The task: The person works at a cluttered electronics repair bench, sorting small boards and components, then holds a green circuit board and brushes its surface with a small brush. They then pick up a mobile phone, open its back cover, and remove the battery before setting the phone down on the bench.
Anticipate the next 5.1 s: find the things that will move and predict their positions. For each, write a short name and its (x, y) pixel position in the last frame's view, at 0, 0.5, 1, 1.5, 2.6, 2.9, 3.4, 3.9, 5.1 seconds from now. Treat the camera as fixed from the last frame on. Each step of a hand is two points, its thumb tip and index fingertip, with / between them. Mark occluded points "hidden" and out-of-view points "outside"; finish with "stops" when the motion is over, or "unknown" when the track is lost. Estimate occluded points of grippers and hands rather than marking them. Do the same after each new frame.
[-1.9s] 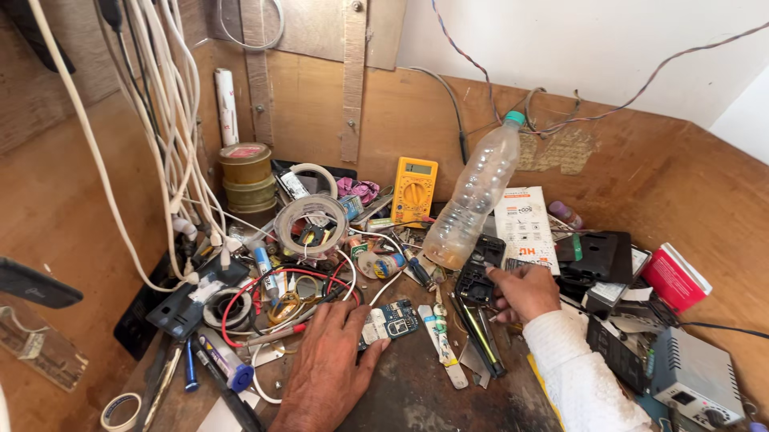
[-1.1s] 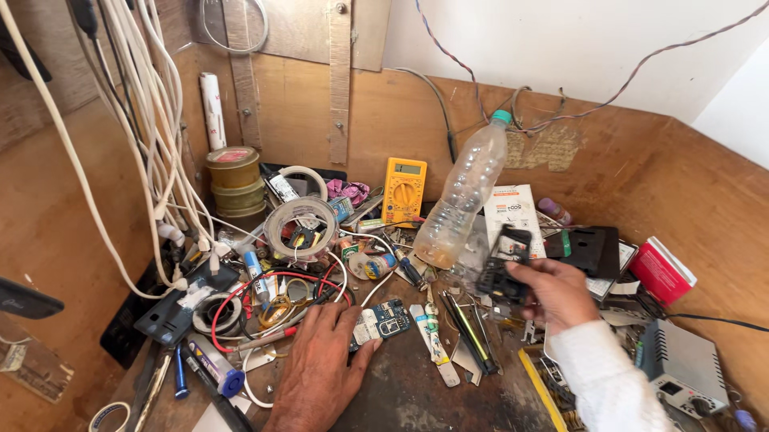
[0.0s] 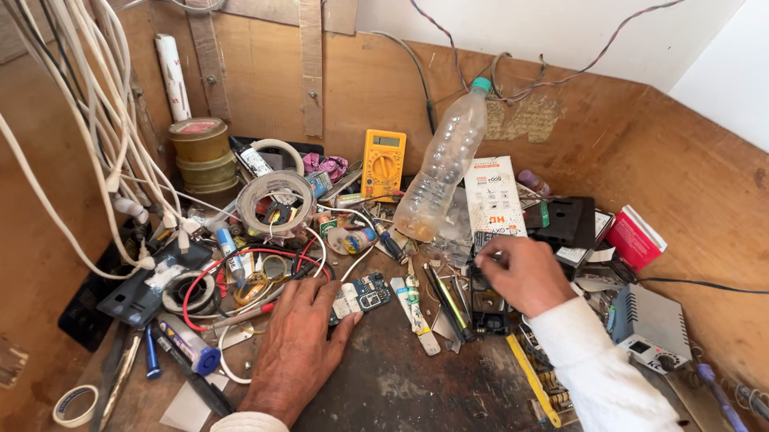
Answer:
green circuit board: (362, 295) (356, 309) (366, 320) (369, 321) (390, 304) (386, 305) (372, 309) (379, 318) (385, 306)
black phone inner frame: (488, 307) (488, 307) (488, 307) (488, 307) (488, 307) (488, 307) (488, 307) (516, 338) (492, 327)
left hand: (356, 318)/(337, 279) (348, 329)/(331, 295) (360, 344)/(341, 306) (363, 344)/(344, 303) (377, 325)/(358, 279) (372, 326)/(355, 281) (357, 332)/(344, 293) (363, 339)/(351, 302) (371, 326)/(359, 291)
right hand: (483, 264)/(485, 257) (449, 307)/(460, 306) (446, 348)/(473, 339) (476, 304)/(487, 303) (500, 257)/(487, 243) (495, 272)/(484, 259) (512, 288)/(501, 266) (529, 308)/(500, 305) (496, 282)/(476, 273)

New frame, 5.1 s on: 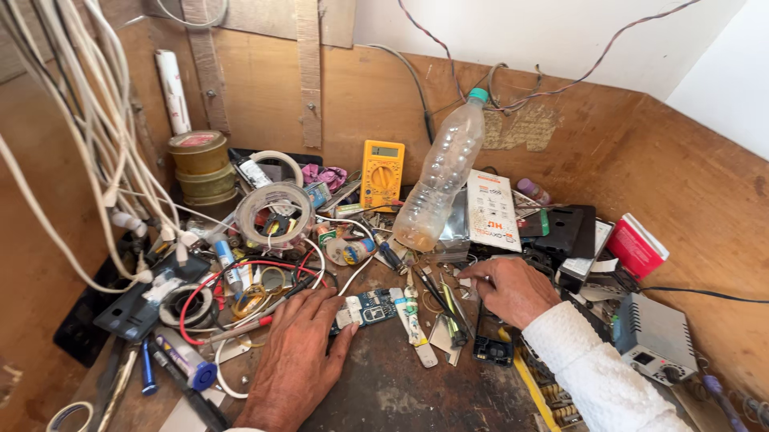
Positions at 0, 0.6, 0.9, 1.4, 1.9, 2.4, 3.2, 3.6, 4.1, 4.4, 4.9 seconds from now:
green circuit board: (367, 308) (340, 293) (321, 282) (294, 277) (289, 277) (298, 281) (299, 283) (303, 283) (246, 285) (229, 290) (196, 292)
clear plastic bottle with green cap: (442, 172) (432, 163) (412, 154) stops
white and orange flat package: (493, 210) (493, 210) (493, 210) (493, 210) (493, 210) (493, 210) (461, 177) (477, 200) stops
left hand: (351, 328)/(340, 293) (320, 314)/(310, 280) (303, 301)/(293, 267) (276, 294)/(268, 262) (270, 294)/(262, 263) (277, 298)/(271, 267) (278, 299)/(271, 266) (282, 300)/(275, 267) (226, 301)/(218, 271) (206, 309)/(199, 282) (177, 320)/(173, 282)
right hand: (479, 284)/(461, 274) (427, 243)/(418, 227) (398, 225)/(385, 201) (392, 220)/(378, 207) (411, 233)/(403, 233) (431, 243)/(424, 229) (451, 231)/(447, 211) (426, 260)/(432, 242) (414, 261)/(413, 242) (366, 257)/(370, 241) (279, 252)/(297, 225)

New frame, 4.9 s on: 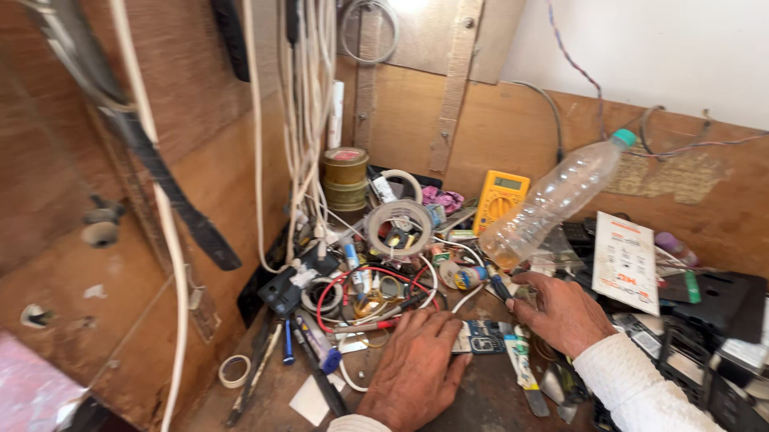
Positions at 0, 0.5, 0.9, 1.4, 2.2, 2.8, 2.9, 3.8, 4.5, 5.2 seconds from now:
green circuit board: (478, 337) (459, 333) (460, 343) (515, 340) (549, 354) (529, 344) (526, 343) (526, 347) (534, 354) (548, 365)
small dark-handled brush: (500, 287) (500, 283) (505, 286) (557, 292) (554, 305) stops
left hand: (465, 357)/(456, 323) (443, 352)/(438, 325) (442, 363)/(439, 333) (497, 358)/(491, 327) (531, 371)/(523, 336) (512, 362)/(507, 328) (509, 360)/(504, 326) (509, 363)/(504, 329) (517, 370)/(512, 336) (528, 382)/(522, 345)
right hand: (512, 307)/(518, 283) (488, 300)/(498, 278) (498, 307)/(514, 294) (583, 307)/(594, 299) (619, 337)/(610, 330) (659, 367)/(657, 363) (668, 370)/(664, 363) (663, 370)/(660, 334) (655, 379)/(663, 376) (689, 380)/(689, 374)

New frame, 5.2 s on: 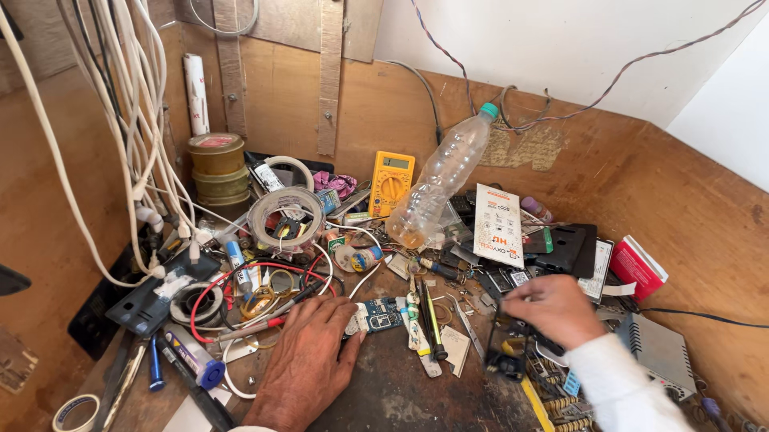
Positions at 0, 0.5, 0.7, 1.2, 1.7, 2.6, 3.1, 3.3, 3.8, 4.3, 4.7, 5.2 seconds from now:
green circuit board: (376, 316) (393, 322) (401, 326) (401, 324) (403, 311) (389, 319) (381, 332) (389, 368) outside outside outside outside
black phone inner frame: (506, 349) (506, 349) (506, 349) (506, 349) (506, 349) (554, 317) stops
black phone keypad faceplate: hidden (575, 315) (575, 315) (575, 315) (575, 315) (557, 326) (572, 364) (572, 364) hidden hidden hidden hidden
white and green glue tube: (413, 325) (413, 325) (413, 325) (413, 325) (413, 325) (413, 325) (413, 325) (423, 339) (439, 366) outside stops
left hand: (356, 336)/(353, 301) (376, 343)/(373, 309) (383, 347)/(380, 310) (385, 346)/(380, 309) (386, 333)/(381, 297) (374, 340)/(369, 304) (367, 359)/(364, 310) (376, 395)/(371, 346) outside outside outside outside
right hand: (506, 306)/(508, 301) (576, 353)/(572, 350) (582, 345)/(583, 354) (547, 341)/(557, 351) (534, 341)/(557, 361) (569, 305)/(587, 315) (463, 357)/(467, 343) (418, 403)/(418, 366) outside outside outside outside

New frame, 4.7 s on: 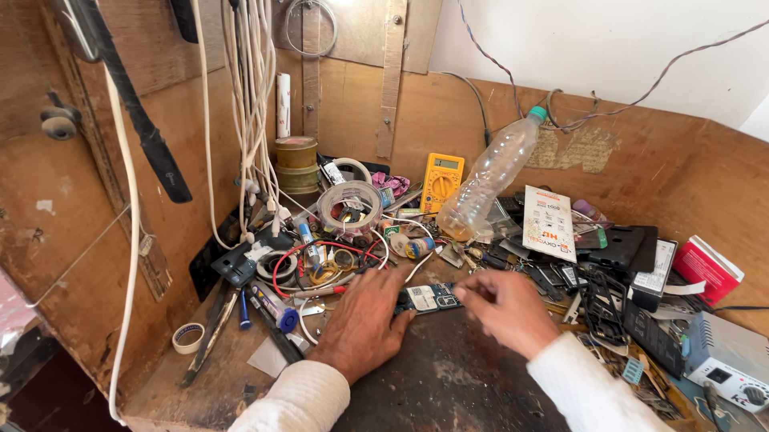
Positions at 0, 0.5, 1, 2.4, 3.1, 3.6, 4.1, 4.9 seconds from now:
green circuit board: (433, 298) (388, 254) (392, 249) (417, 297) (417, 297) (428, 299) (464, 304) (465, 278)
small cream card piece: hidden hidden hidden hidden hidden (486, 351) (505, 331) (511, 329)
left hand: (410, 316)/(408, 269) (372, 262)/(368, 231) (377, 255)/(372, 221) (328, 250)/(335, 223) (375, 333)/(375, 312) (485, 340)/(489, 326) (457, 317)/(440, 289) (471, 286)/(463, 275)
right hand: (460, 295)/(460, 298) (400, 240)/(405, 250) (401, 236)/(402, 246) (379, 248)/(385, 258) (476, 416)/(481, 421) (513, 373)/(518, 356) (516, 328)/(516, 341) (520, 326)/(524, 340)

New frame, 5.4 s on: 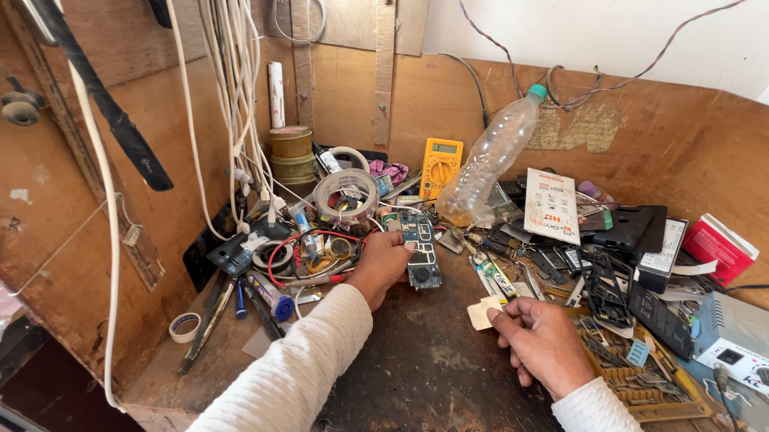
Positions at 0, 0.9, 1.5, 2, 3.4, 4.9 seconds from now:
green circuit board: (418, 250) (389, 230) (398, 216) (401, 225) (398, 234) (388, 229)
small cream card piece: (484, 313) (424, 261) stops
small dark-handled brush: (494, 245) hidden hidden hidden (461, 245) (415, 228)
left hand: (416, 241)/(427, 244) (379, 221)/(385, 220) (391, 238)/(387, 213) (386, 239)/(390, 221) (382, 236)/(386, 221) (372, 222)/(380, 219)
right hand: (489, 311)/(494, 326) (416, 226)/(423, 232) (411, 212)/(417, 221) (397, 227)/(407, 229) (463, 237)/(471, 233) (413, 238)/(420, 235)

